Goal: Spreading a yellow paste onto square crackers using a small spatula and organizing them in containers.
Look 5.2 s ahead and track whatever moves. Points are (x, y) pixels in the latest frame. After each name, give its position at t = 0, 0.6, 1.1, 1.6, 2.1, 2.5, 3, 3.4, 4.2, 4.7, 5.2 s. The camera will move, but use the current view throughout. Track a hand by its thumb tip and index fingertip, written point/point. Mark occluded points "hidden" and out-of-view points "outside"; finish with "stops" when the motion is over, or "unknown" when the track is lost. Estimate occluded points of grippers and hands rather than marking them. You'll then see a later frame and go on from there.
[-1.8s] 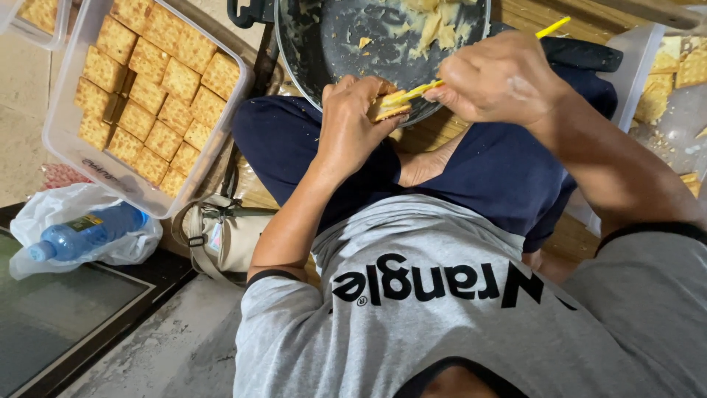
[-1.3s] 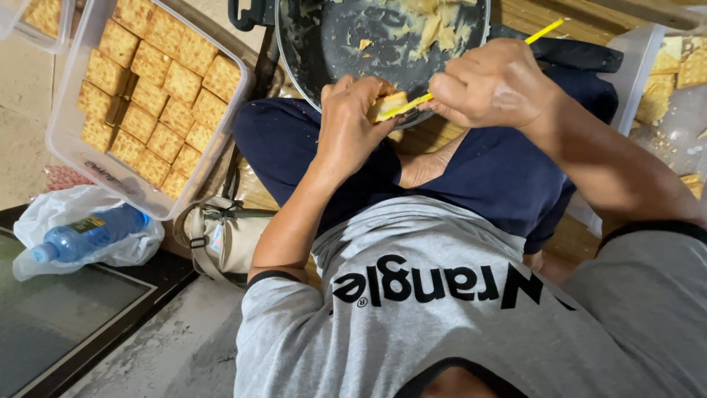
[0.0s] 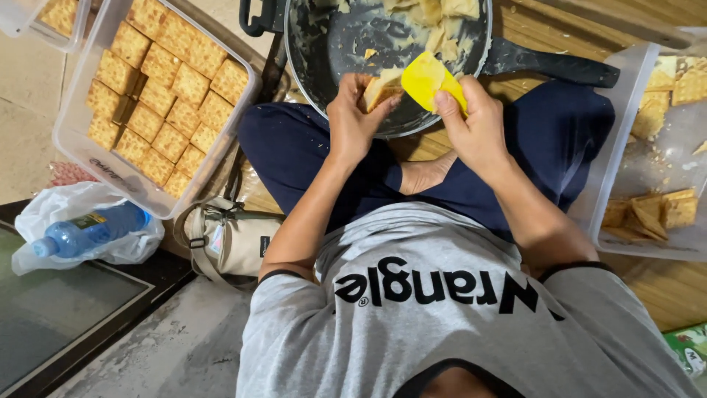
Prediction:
yellow plastic spatula: (442, 91) (429, 96) (480, 63) (508, 75) (446, 84) (495, 77) (466, 88) (448, 90) (470, 82) (444, 84) (447, 90)
paste-filled square cracker sandwich: (381, 90) (379, 101) (388, 94) (389, 98) (391, 100) (376, 85) (400, 95) (393, 100) (377, 113) (380, 122) (380, 125)
left hand: (398, 102)/(372, 80) (388, 112)/(377, 81) (397, 100)/(379, 77) (403, 106)/(387, 91) (403, 108)/(390, 85) (393, 93)/(375, 75) (410, 108)/(398, 84) (408, 109)/(397, 84) (364, 101)/(379, 97) (376, 115)/(387, 110) (384, 128)/(385, 109)
right hand: (440, 93)/(448, 101) (423, 100)/(445, 104) (479, 66)/(496, 70) (507, 75)/(528, 78) (449, 88)/(470, 87) (498, 75)/(509, 83) (470, 95)/(486, 97) (447, 98)/(464, 97) (468, 88)/(478, 87) (440, 88)/(468, 77) (442, 93)/(471, 81)

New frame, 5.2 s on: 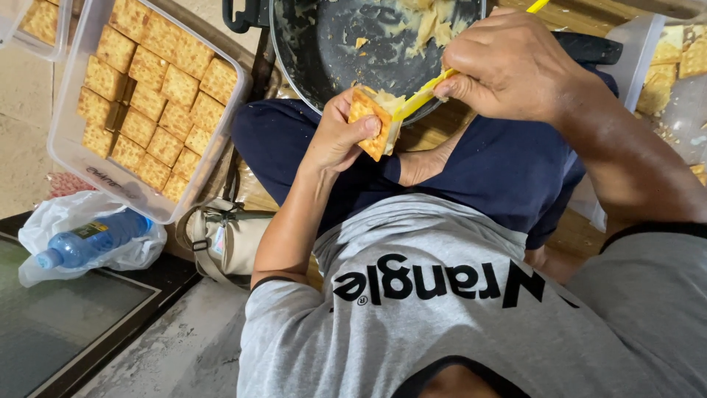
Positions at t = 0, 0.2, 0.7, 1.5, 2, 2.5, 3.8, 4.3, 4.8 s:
yellow plastic spatula: (440, 82) (440, 81) (442, 84) (443, 76) (448, 77) (443, 83) (422, 86) (448, 66) (450, 68)
paste-filled square cracker sandwich: (373, 122) (375, 124) (388, 135) (399, 121) (397, 113) (397, 113) (376, 90) (379, 87) (383, 84)
left hand: (377, 125)/(378, 105) (380, 127)/(381, 103) (397, 150)/(386, 124) (414, 144)/(385, 96) (414, 132)/(356, 32) (406, 125)/(359, 31) (379, 92)/(372, 73) (391, 95)/(373, 75) (392, 92)/(376, 75)
right hand: (434, 85)/(464, 71) (436, 82)/(470, 71) (432, 87)/(466, 75) (432, 84)/(466, 78) (433, 82)/(470, 79) (431, 85)/(466, 81) (430, 94)/(450, 88) (448, 81)/(459, 69) (451, 82)/(464, 71)

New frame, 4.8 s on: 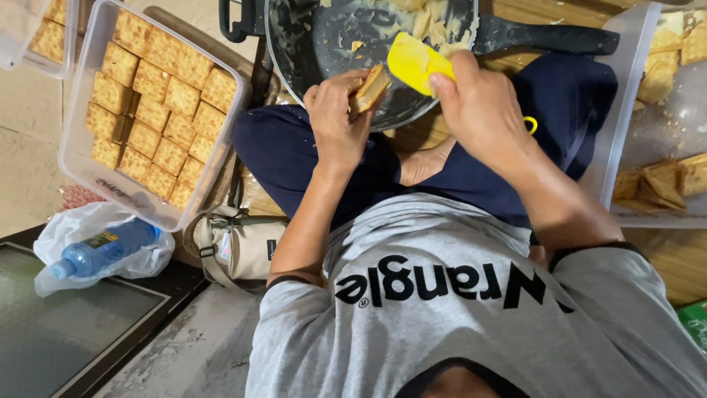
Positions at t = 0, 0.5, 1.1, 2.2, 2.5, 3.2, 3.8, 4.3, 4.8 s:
yellow plastic spatula: (435, 70) (466, 49) (464, 75) (492, 65) (470, 70) (426, 80) (497, 65) (443, 103) (435, 105)
paste-filled square cracker sandwich: (370, 88) (375, 93) (352, 94) (357, 96) (366, 91) (372, 98) (366, 102) (371, 114) (377, 118)
left hand: (380, 95)/(361, 81) (390, 98)/(360, 86) (371, 98)/(349, 90) (368, 102)/(352, 88) (383, 97)/(362, 86) (382, 112)/(369, 90) (384, 112)/(360, 90) (390, 128)/(383, 103) (394, 132)/(389, 111)
right hand: (437, 83)/(449, 71) (472, 58)/(488, 59) (469, 84)/(488, 83) (493, 75)/(509, 77) (475, 82)/(491, 84) (432, 89)/(451, 83) (500, 69)/(516, 74) (432, 100)/(456, 94) (422, 102)/(445, 99)

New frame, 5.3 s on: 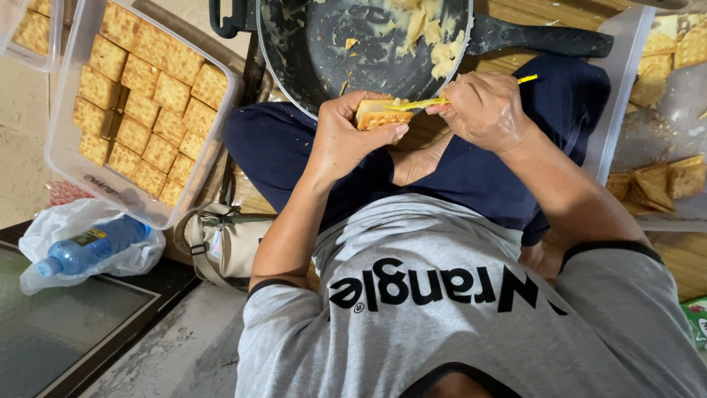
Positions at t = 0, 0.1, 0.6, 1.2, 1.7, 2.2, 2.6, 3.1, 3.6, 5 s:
yellow plastic spatula: (440, 101) (439, 100) (449, 56) (469, 68) (468, 53) (495, 50) (407, 96) (439, 62) (502, 50) (430, 78)
paste-filled square cracker sandwich: (382, 114) (383, 113) (387, 106) (375, 93) (373, 102) (359, 90) (356, 96) (370, 96) (354, 94) (371, 89)
left hand: (398, 131)/(394, 107) (400, 129)/(395, 106) (403, 125)/(396, 97) (383, 104)/(374, 76) (392, 110)/(373, 88) (373, 104)/(352, 80) (373, 106)/(358, 80) (378, 110)/(363, 88) (374, 101)/(352, 81) (386, 103)/(365, 77)
right hand: (425, 99)/(452, 96) (426, 98)/(453, 96) (452, 68)/(469, 67) (474, 76)/(493, 80) (469, 61)/(485, 68) (494, 56)/(518, 61) (406, 101)/(434, 102) (441, 66)/(468, 66) (502, 53)/(521, 60) (427, 84)/(457, 86)

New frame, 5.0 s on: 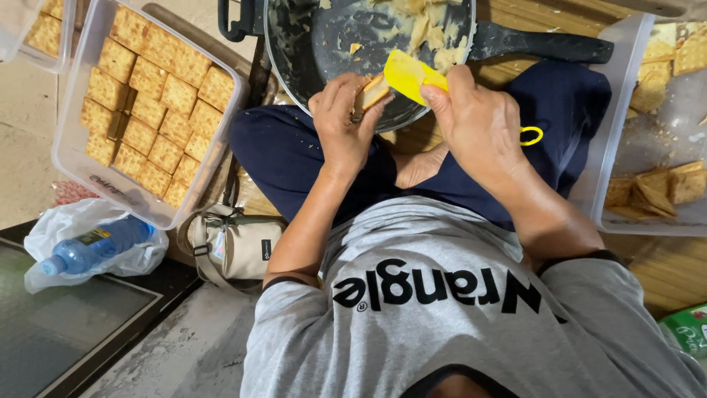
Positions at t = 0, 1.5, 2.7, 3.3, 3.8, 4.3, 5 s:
yellow plastic spatula: (431, 83) (469, 74) (496, 64) (436, 82) (480, 54) (500, 52) (418, 91)
paste-filled square cracker sandwich: (373, 93) (363, 96) (373, 91) (382, 95) (339, 94) (329, 81) (364, 113)
left hand: (387, 107)/(368, 81) (378, 105)/(362, 86) (381, 105)/(364, 81) (387, 110)/(376, 85) (325, 98)/(334, 79) (315, 86)/(327, 74) (379, 133)/(361, 100)
right hand: (428, 89)/(457, 91) (470, 80)/(494, 86) (495, 69)/(516, 74) (436, 88)/(465, 92) (483, 55)/(499, 66) (496, 62)/(511, 70) (382, 128)/(393, 88)

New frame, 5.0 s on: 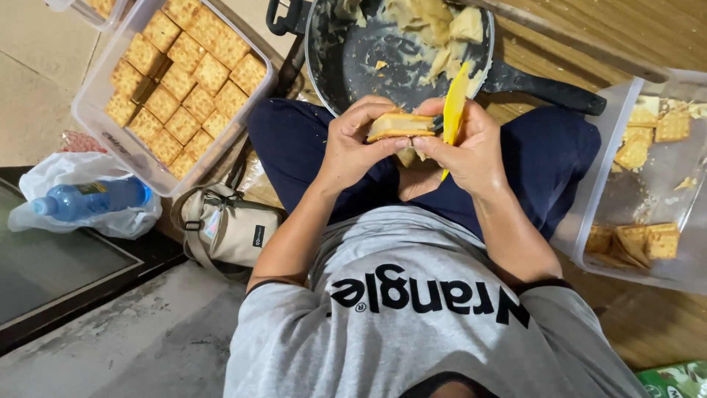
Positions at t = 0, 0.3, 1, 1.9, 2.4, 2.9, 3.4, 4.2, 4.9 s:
yellow plastic spatula: (453, 116) (456, 121) (466, 105) (450, 110) (475, 85) (516, 107) (457, 110) (475, 101) (500, 81)
paste-filled square cracker sandwich: (400, 127) (400, 132) (389, 106) (392, 109) (385, 104) (389, 107) (394, 106) (365, 96) (302, 94)
left hand: (412, 147)/(400, 114) (411, 148)/(402, 121) (384, 120)/(385, 98) (396, 111)/(389, 100) (389, 117)/(380, 92) (394, 124)/(385, 98) (406, 110)/(396, 95) (357, 101)/(359, 87) (291, 96)/(301, 92)
right hand: (414, 143)/(430, 109) (415, 146)/(427, 117) (453, 114)/(466, 99) (446, 114)/(458, 115) (474, 94)/(480, 96) (511, 112)/(530, 115) (451, 113)/(469, 112) (469, 104)/(472, 111) (513, 87)/(517, 80)

